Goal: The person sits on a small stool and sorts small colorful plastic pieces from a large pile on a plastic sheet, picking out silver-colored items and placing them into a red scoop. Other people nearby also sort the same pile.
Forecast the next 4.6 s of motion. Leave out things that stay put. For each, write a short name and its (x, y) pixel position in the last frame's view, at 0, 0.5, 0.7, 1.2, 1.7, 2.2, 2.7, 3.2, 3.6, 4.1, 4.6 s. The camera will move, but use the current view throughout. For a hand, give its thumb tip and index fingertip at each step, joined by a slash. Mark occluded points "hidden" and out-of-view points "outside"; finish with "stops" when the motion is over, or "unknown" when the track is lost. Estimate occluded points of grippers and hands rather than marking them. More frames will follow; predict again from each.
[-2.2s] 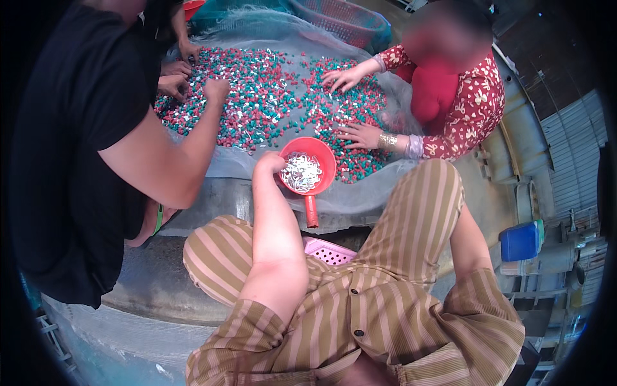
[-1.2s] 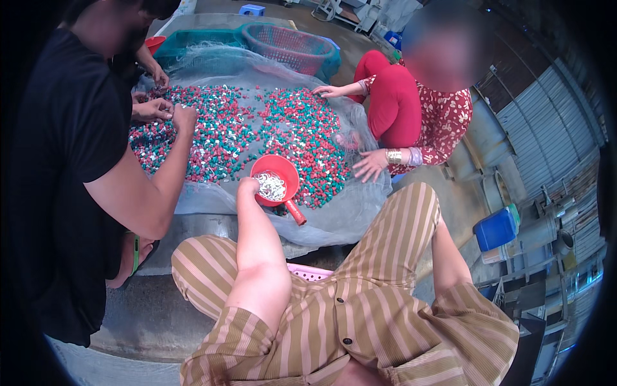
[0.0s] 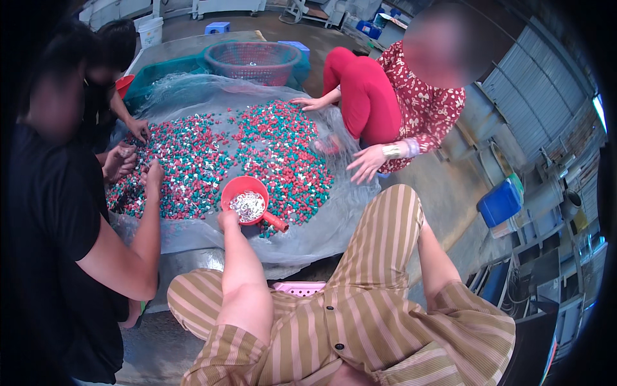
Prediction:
red plastic scoop: (246, 201) (247, 200) (239, 194) (239, 194) (239, 194) (239, 194) (239, 194) (239, 194) (239, 194) (239, 194) (230, 191)
translucent mesh sheet: (233, 162) (233, 162) (233, 162) (233, 162) (233, 162) (235, 163) (231, 156) (235, 155) (228, 154) (219, 158) (227, 157)
left hand: (231, 213)/(231, 214) (230, 210)/(218, 213) (249, 192)/(231, 184) (311, 255)/(317, 240) (317, 241)/(318, 232) (314, 243)/(314, 234) (303, 196)/(308, 192) (321, 207)/(316, 185) (311, 192)/(312, 186) (321, 197)/(325, 187) (237, 219)/(233, 209)
right hand: (402, 191)/(395, 193) (421, 196)/(414, 199) (419, 200)/(410, 201) (416, 202)/(405, 204) (432, 204)/(422, 205) (427, 195)/(415, 199) (401, 216)/(400, 216) (395, 224)/(389, 223) (400, 218)/(391, 217) (379, 211)/(364, 214) (293, 241)/(277, 234)

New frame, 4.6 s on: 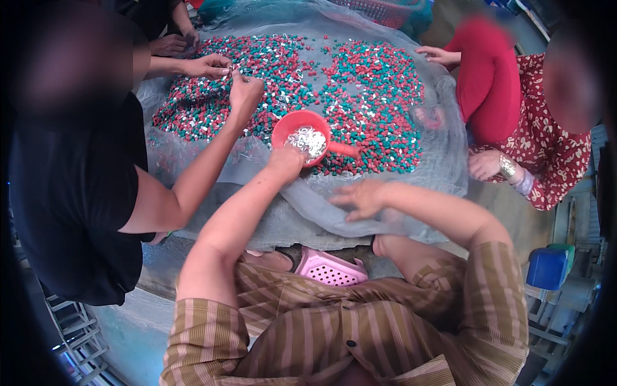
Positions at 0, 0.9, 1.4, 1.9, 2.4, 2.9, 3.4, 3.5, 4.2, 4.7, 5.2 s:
red plastic scoop: (302, 138) (325, 205) stops
translucent mesh sheet: (304, 108) (293, 97) stops
left hand: (300, 170)/(300, 157) (304, 156)/(301, 147) (308, 178)/(313, 152) (299, 171)/(303, 150) (299, 149)/(297, 142) (311, 153)/(309, 146) (289, 125)/(291, 120) (288, 135)/(287, 129) (287, 126)/(287, 123) (288, 149)/(282, 144) (276, 138)/(277, 133)
right hand: (349, 222)/(338, 203) (353, 156)/(350, 143) (354, 152)/(354, 139) (343, 162)/(343, 150) (335, 170)/(334, 161) (335, 167)/(337, 163) (332, 145)/(333, 143) (328, 143)/(327, 141) (297, 160)/(301, 157) (313, 139)/(311, 140) (300, 149)/(299, 145)

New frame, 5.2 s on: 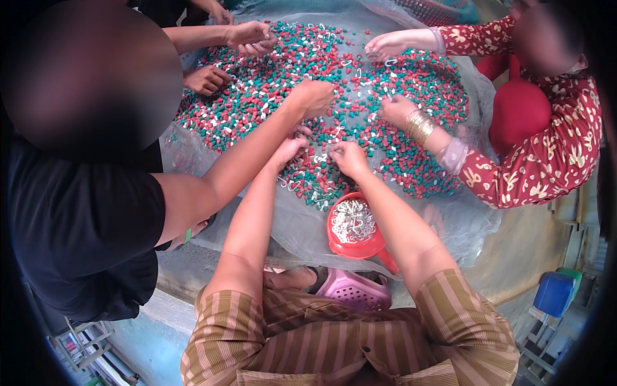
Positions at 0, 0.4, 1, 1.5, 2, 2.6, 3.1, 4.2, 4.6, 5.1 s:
left hand: (307, 144)/(308, 137) (298, 165)/(289, 157) (299, 179)/(296, 167) (299, 182)/(303, 176) (316, 190)/(314, 185) (296, 182)/(293, 180) (301, 182)/(304, 180) (333, 216)/(333, 212) (349, 228)/(351, 222) (302, 168)/(310, 159)
right hand: (332, 157)/(332, 152) (335, 164)/(332, 159) (343, 157)/(345, 157) (332, 184)/(336, 179) (341, 182)/(340, 179) (366, 230)/(364, 225) (343, 203)/(351, 200) (330, 199)/(328, 192) (336, 186)/(335, 182) (351, 230)/(343, 222)

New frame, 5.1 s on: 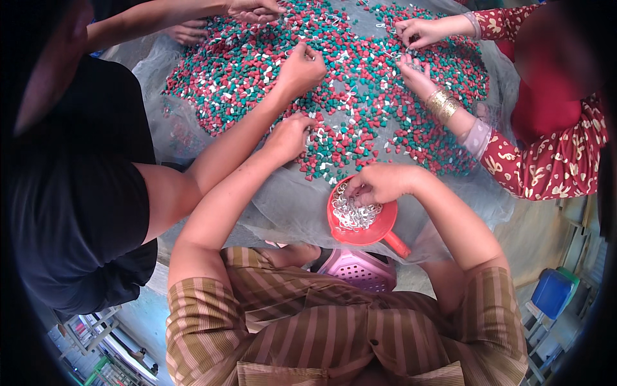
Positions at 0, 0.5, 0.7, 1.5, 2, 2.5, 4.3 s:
left hand: (307, 136)/(316, 127) (319, 143)/(325, 128) (319, 146)/(324, 129) (317, 136)/(316, 129) (327, 128)/(330, 122) (337, 109)/(339, 100) (341, 113)/(345, 108)
right hand: (360, 206)/(351, 197) (348, 157)/(340, 146) (378, 146)/(376, 137) (355, 151)/(348, 130) (362, 113)/(360, 107) (371, 122)/(377, 119) (369, 157)/(366, 142)

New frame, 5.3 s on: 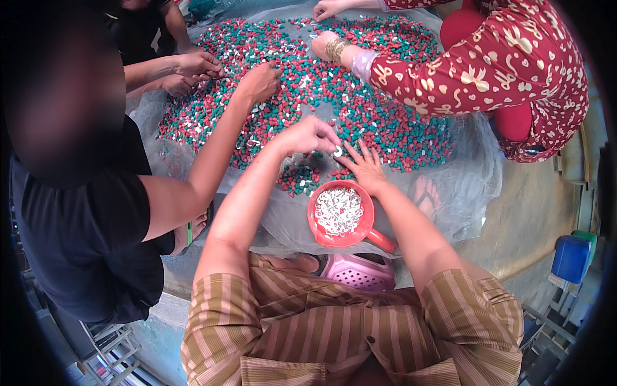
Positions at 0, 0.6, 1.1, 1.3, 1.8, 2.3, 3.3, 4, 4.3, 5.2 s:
left hand: (332, 152)/(338, 147) (345, 136)/(341, 117) (328, 136)/(329, 128) (284, 122)/(277, 108) (338, 151)/(344, 136) (337, 160)/(338, 151) (283, 136)/(281, 139) (343, 146)/(346, 142) (313, 123)/(315, 108) (293, 141)/(298, 129)
right hand: (343, 185)/(337, 157) (345, 183)/(338, 155) (347, 182)/(342, 151) (342, 177)/(327, 159) (371, 138)/(368, 123) (364, 157)/(363, 143) (356, 148)/(361, 149) (328, 175)/(335, 190) (325, 183)/(321, 189) (372, 140)/(370, 124)

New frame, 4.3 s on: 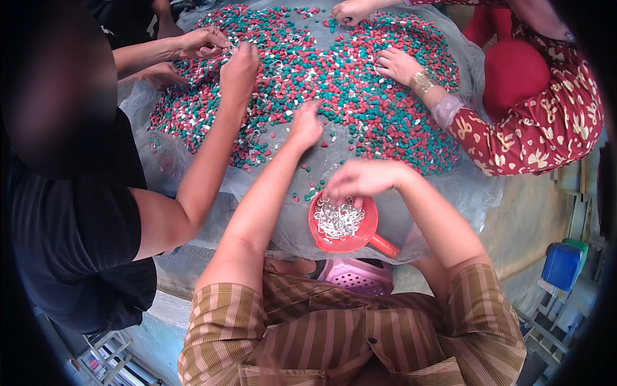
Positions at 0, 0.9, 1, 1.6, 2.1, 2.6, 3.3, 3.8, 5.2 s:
left hand: (318, 118)/(320, 102) (295, 136)/(301, 123) (298, 133)/(302, 123) (309, 129)/(304, 127) (307, 146)/(306, 135) (312, 151)/(310, 145) (315, 139)/(317, 132) (282, 160)/(282, 151) (324, 191)/(327, 179)
right hand: (332, 192)/(326, 195) (379, 140)/(379, 124) (366, 147)/(367, 136) (358, 160)/(357, 149) (327, 174)/(326, 167) (355, 140)/(353, 139) (335, 142)/(331, 132) (330, 147)/(337, 142) (342, 135)/(355, 143)

